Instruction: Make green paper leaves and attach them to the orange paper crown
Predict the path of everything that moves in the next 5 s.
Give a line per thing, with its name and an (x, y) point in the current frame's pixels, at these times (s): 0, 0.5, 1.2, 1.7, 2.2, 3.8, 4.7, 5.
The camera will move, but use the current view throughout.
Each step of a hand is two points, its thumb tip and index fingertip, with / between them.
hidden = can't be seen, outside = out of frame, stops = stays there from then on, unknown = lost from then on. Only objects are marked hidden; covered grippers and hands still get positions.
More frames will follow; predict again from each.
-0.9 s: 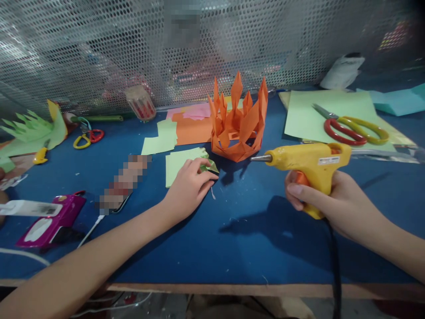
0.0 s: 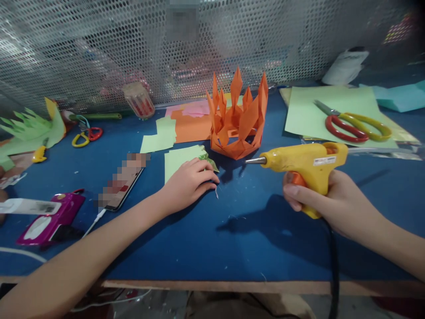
left hand: (215, 184)/(216, 184) (217, 183)/(216, 188) (209, 191)/(210, 199) (235, 208)/(233, 213) (241, 216)/(238, 221) outside (208, 173)/(212, 161) (209, 168)/(213, 165)
right hand: (274, 192)/(297, 201) (273, 191)/(297, 203) (275, 191)/(298, 204) (275, 188)/(299, 202) (278, 186)/(297, 202) (272, 186)/(295, 199) (275, 185)/(298, 202) (272, 185)/(279, 189)

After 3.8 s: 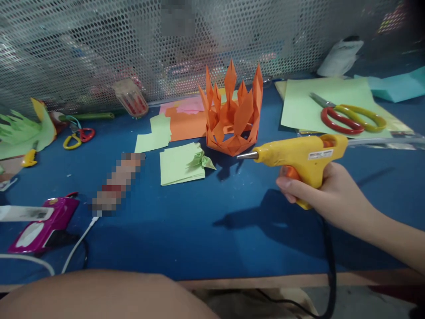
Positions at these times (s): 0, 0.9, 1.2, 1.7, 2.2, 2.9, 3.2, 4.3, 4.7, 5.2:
yellow hot glue gun: (305, 158) (306, 159) (299, 163) (321, 162) (315, 170) (308, 180) (305, 185) (300, 188) stops
folded green paper leaves: (202, 160) (206, 165) (204, 166) (222, 194) (221, 191) (227, 193) stops
left hand: outside (204, 172)/(207, 159) (204, 167)/(208, 163) (234, 215)/(220, 198) (239, 200)/(222, 190) (226, 184)/(241, 183) (225, 182)/(229, 183) (230, 184)/(222, 189) stops
right hand: (267, 183)/(291, 195) (270, 181)/(294, 198) (267, 182)/(274, 185) (275, 177)/(280, 183) unknown

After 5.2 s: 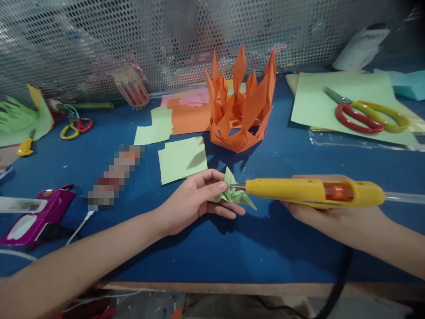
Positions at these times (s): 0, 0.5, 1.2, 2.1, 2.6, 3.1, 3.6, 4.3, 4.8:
yellow hot glue gun: (314, 191) (315, 190) (299, 166) (310, 165) (307, 178) (309, 182) (323, 193) (323, 208) (338, 202)
folded green paper leaves: (231, 191) (231, 191) (226, 186) (227, 185) (227, 186) (227, 188) (227, 192) (241, 203) (241, 202)
left hand: (234, 183)/(225, 187) (233, 183)/(225, 186) (219, 175)/(226, 178) (222, 176)/(225, 178) (227, 176)/(223, 181) (224, 175)/(222, 182) (230, 182)/(223, 188) (244, 197)/(233, 191) (242, 199)/(235, 196)
right hand: (279, 201)/(287, 208) (278, 202)/(291, 209) (279, 207)/(261, 186) (292, 190)/(269, 187) (269, 195)/(272, 204) (271, 198)/(274, 199) (276, 199)/(283, 193) (281, 209)/(278, 201) (289, 199)/(284, 193)

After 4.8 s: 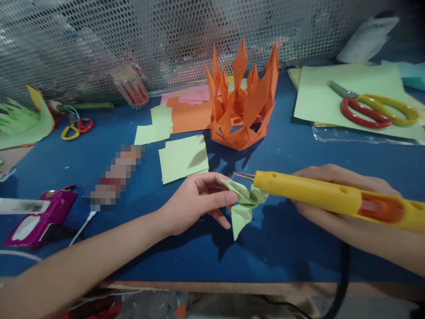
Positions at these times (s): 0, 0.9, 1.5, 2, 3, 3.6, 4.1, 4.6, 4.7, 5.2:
yellow hot glue gun: (345, 200) (343, 210) (335, 207) (327, 191) (345, 173) (343, 174) stops
folded green paper leaves: (243, 201) (238, 195) (229, 184) (227, 181) (231, 184) (235, 188) (236, 190) (241, 191) (239, 192) (235, 192)
left hand: (244, 198)/(237, 195) (242, 191)/(233, 186) (232, 191)/(226, 188) (228, 187)/(218, 187) (231, 187)/(227, 186) (235, 191)/(232, 191) (235, 186)/(232, 186) (237, 193)/(233, 192) (236, 193)/(232, 192) (231, 190)/(226, 189)
right hand: (293, 198)/(288, 192) (296, 206)/(290, 200) (295, 205)/(291, 202) (295, 195)/(294, 193) (298, 184)/(297, 182) stops

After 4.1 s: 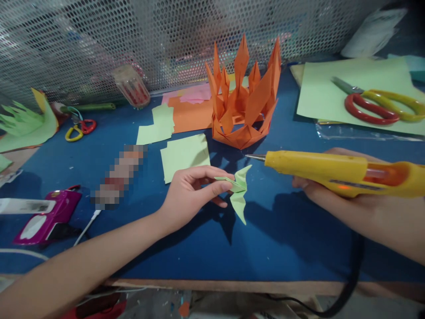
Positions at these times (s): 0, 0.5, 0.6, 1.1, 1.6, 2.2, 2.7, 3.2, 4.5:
yellow hot glue gun: (349, 172) (348, 171) (348, 171) (346, 173) (346, 173) (347, 173) (346, 174) (351, 183) (324, 193)
folded green paper leaves: (238, 189) (243, 190) (242, 191) (238, 191) (240, 193) (245, 205) (244, 197) (245, 194) (238, 193)
left hand: (237, 185)/(235, 185) (240, 192)/(235, 191) (238, 191)/(234, 191) (234, 188)/(228, 188) (242, 192)/(237, 191) (244, 201)/(243, 209) (244, 201)/(243, 192) (239, 195)/(234, 194) (235, 191)/(231, 183)
right hand: (300, 183)/(298, 181) (300, 182)/(299, 180) (299, 183)/(299, 180) (299, 182)/(298, 179) (299, 184)/(299, 181) (293, 184)/(297, 177) (296, 184)/(299, 179) (298, 190)/(299, 186) (295, 198)/(290, 198)

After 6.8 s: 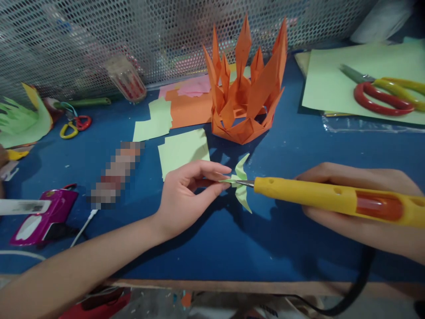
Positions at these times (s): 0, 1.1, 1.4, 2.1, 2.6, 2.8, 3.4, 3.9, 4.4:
yellow hot glue gun: (344, 200) (339, 211) (344, 209) (346, 208) (347, 208) (347, 205) (346, 179) (359, 169) (363, 172)
folded green paper leaves: (240, 183) (249, 196) (251, 195) (249, 189) (246, 188) (240, 184) (245, 187) (235, 184) (235, 184)
left hand: (231, 184)/(231, 174) (234, 192)/(239, 197) (235, 196)/(238, 201) (232, 194)/(238, 178) (231, 193)/(243, 172) (229, 194)/(243, 176) (229, 188)/(230, 183) (224, 188)/(231, 168) (223, 181)/(224, 160)
right hand: (305, 200)/(298, 196) (298, 206)/(294, 201) (298, 205)/(297, 201) (298, 204)/(296, 202) (300, 206)/(297, 202) (299, 201)/(298, 200) (306, 185)/(306, 181) (304, 181)/(306, 174) (304, 184)/(308, 174)

